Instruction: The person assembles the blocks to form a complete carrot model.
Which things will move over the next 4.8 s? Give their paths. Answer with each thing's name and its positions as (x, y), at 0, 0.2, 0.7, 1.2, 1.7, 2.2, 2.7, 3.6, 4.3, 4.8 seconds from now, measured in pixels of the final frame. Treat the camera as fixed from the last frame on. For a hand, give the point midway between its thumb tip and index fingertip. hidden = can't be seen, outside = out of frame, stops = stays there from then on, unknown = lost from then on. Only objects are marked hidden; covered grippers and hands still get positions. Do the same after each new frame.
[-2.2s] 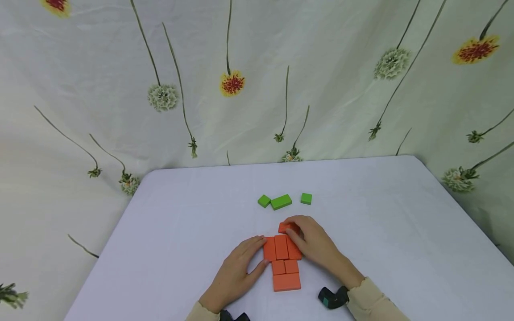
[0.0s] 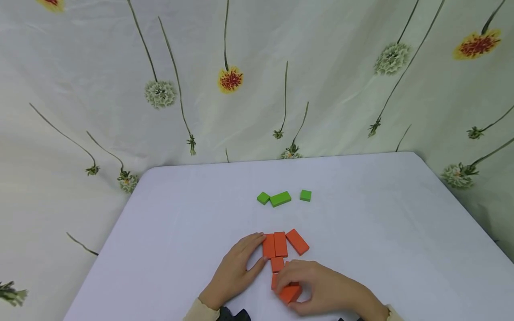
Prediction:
green rectangular block: (280, 199) (280, 199) (280, 199) (280, 199) (280, 199) (280, 199) (280, 199) (279, 201) (284, 212) (284, 215)
right hand: (273, 297) (273, 305) (275, 297) (285, 275) (286, 259) (289, 246) (288, 246) (273, 200) (278, 212) (279, 215)

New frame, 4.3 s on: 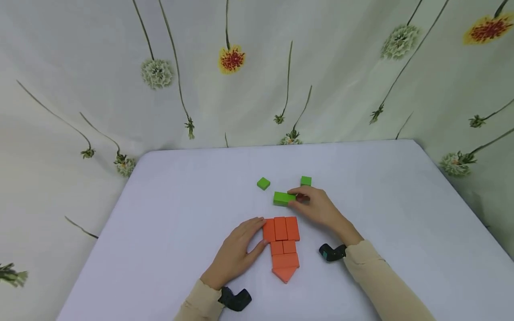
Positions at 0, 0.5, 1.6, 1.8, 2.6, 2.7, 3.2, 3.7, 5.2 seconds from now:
green rectangular block: (284, 199) (284, 202) (279, 210) stops
green square block: (306, 181) (306, 181) (306, 181) (306, 181) (300, 184) (298, 186) (293, 201) (289, 201) hidden
green square block: (263, 184) (263, 184) (263, 184) (263, 184) (263, 184) (263, 184) (263, 184) (263, 184) (264, 200)
right hand: (278, 200) (279, 202) (280, 196) (287, 186) (294, 185) (292, 187) (285, 202) (278, 195) (257, 199)

